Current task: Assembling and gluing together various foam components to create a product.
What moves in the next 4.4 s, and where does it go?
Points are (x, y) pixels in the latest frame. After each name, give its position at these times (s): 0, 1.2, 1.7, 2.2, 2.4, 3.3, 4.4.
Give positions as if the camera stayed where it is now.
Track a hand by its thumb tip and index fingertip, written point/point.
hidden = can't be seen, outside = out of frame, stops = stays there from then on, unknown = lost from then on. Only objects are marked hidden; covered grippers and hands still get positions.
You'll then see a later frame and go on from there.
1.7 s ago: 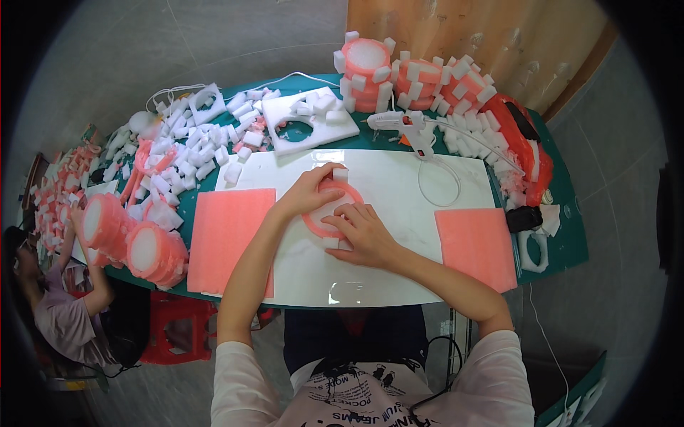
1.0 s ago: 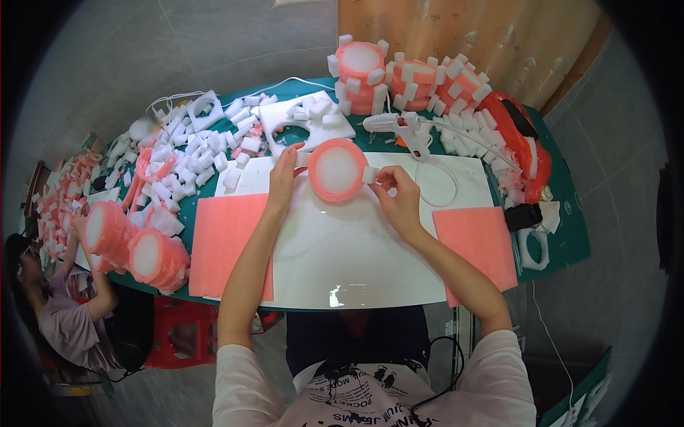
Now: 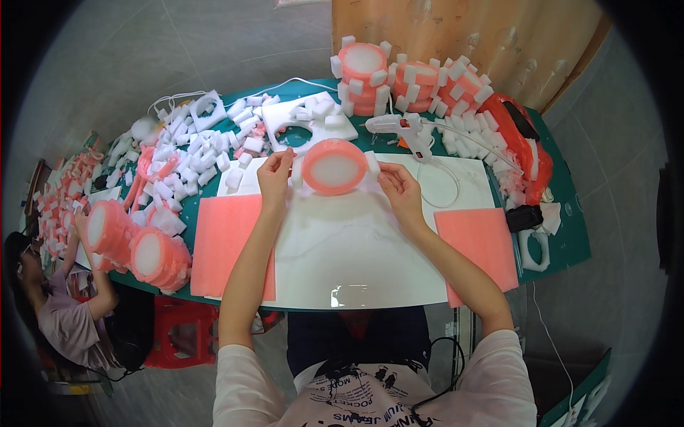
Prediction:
pink foam ring with white disc and tabs: (333, 168) (324, 180) (326, 182) (340, 178) (339, 181) (346, 186) (345, 190)
left hand: (289, 150)/(294, 156) (289, 158)/(309, 162) (294, 162)/(315, 164) (309, 163)/(316, 158) (312, 165)/(319, 161) (330, 192)/(340, 176) (332, 201)/(342, 182)
right hand: (380, 176)/(379, 166) (365, 192)/(363, 170) (367, 193)/(365, 174) (380, 174)/(380, 170) (379, 175)/(377, 171) (366, 196)/(360, 176) (366, 195)/(361, 181)

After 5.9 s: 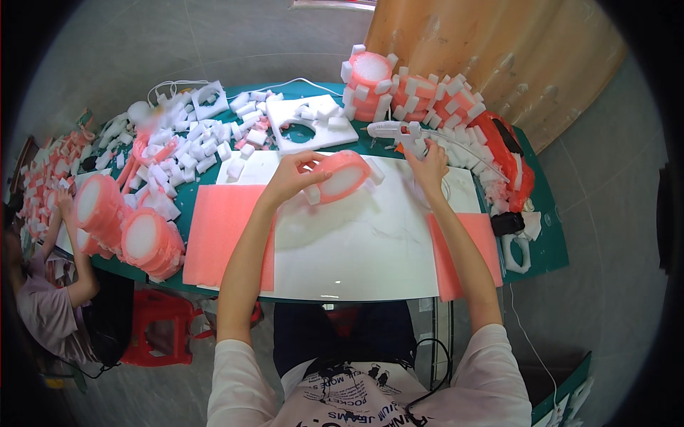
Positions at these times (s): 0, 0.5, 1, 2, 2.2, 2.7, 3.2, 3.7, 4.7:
white hot glue gun: (404, 133) (413, 126) (419, 128) (401, 142) (401, 142) (401, 145) (405, 147) (409, 137) (421, 137)
right hand: (404, 152)/(426, 141) (414, 140)/(424, 137) (414, 143)/(429, 135) (406, 159)/(414, 139) (406, 158)/(415, 143) (403, 160)/(412, 142) (404, 162)/(411, 142) (408, 150)/(416, 139) (428, 155)/(443, 156)

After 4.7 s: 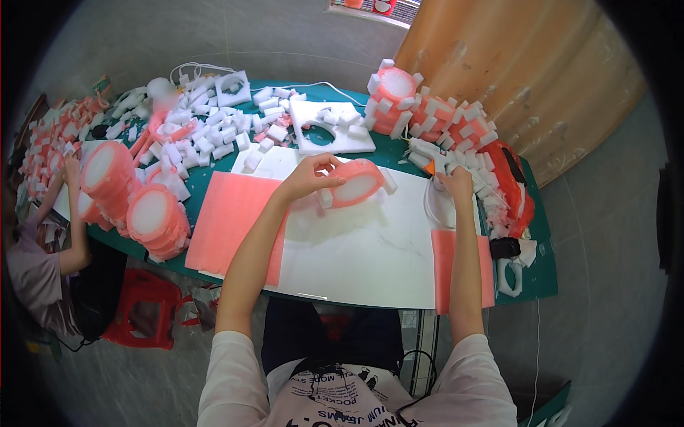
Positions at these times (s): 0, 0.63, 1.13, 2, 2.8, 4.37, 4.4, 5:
white hot glue gun: (433, 156) (425, 156) (420, 156) (426, 151) (414, 134) (439, 114) (434, 116) (424, 149)
flat white foam pad: hidden hidden hidden (411, 160) (394, 155) (411, 166) (411, 166) hidden
right hand: (438, 173)/(451, 177) (424, 181)/(438, 168) (421, 172)/(433, 163) (429, 165)/(429, 156) (419, 150)/(415, 142) (437, 131)/(427, 135) (433, 131)/(422, 135) (424, 161)/(424, 162)

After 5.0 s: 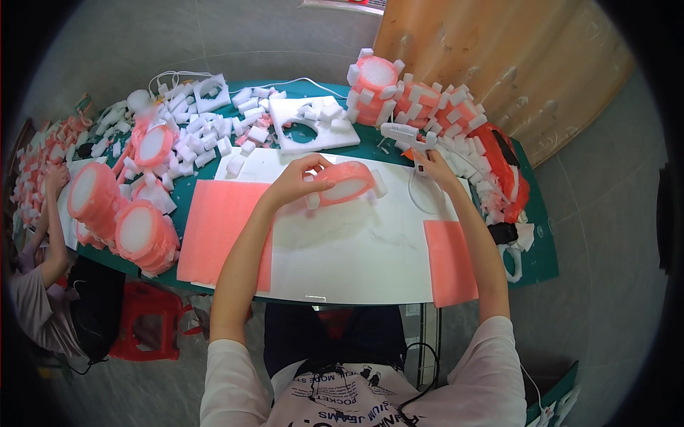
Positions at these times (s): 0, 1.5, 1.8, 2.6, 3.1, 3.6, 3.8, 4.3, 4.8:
small white foam block: hidden hidden hidden hidden (195, 145) (245, 166) (351, 142) (362, 160) (359, 169)
right hand: (412, 150)/(412, 151) (411, 159)/(422, 152) (413, 160)/(423, 152) (199, 179)/(187, 171) (190, 153)/(191, 145) (277, 159)/(255, 142) (358, 163)/(359, 137) (367, 178)/(365, 159) (362, 187)/(359, 163)

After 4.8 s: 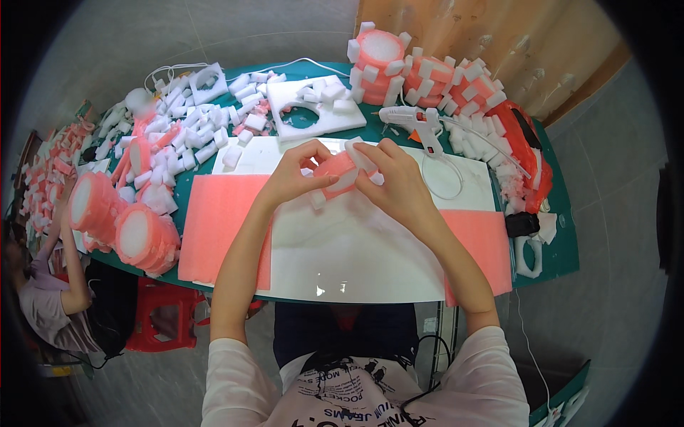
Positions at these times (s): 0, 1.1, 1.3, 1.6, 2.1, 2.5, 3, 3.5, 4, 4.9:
small white foam block: (360, 156) (347, 167) (348, 165) (354, 163) (354, 164) (357, 164) (358, 165) (359, 164) stops
left hand: (336, 181)/(331, 166) (336, 180)/(349, 149) (340, 172)/(355, 142) (337, 178)/(351, 152) (335, 177)/(350, 158) (336, 177)/(355, 161) (335, 178)/(355, 162) (335, 178)/(357, 163) stops
right hand: (364, 176)/(360, 149) (354, 180)/(344, 158) (358, 178)/(348, 157) (357, 170)/(353, 156) (404, 163)/(398, 148) (398, 150)/(395, 135) (399, 152)/(395, 140) (401, 157)/(399, 143) stops

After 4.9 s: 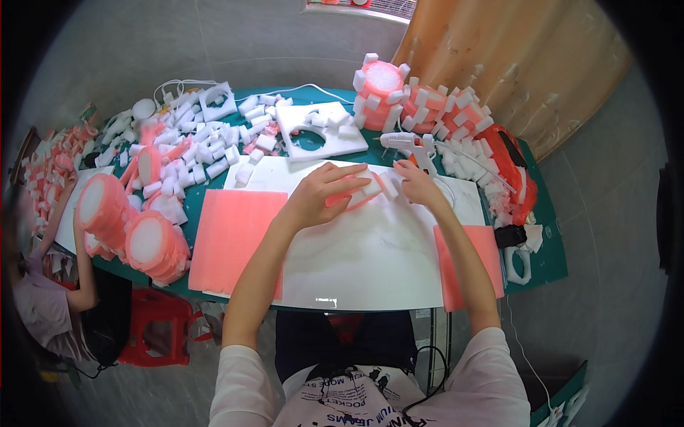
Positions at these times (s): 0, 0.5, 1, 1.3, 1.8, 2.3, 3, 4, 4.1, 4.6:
right hand: (401, 182)/(394, 167) (358, 82)/(341, 62) (319, 130)/(307, 124) (374, 129)/(368, 125) (414, 180)/(412, 174) (390, 170)/(381, 157) (412, 171)/(403, 162) (323, 122)/(324, 122) (351, 112)/(363, 119) (450, 183)/(446, 172)

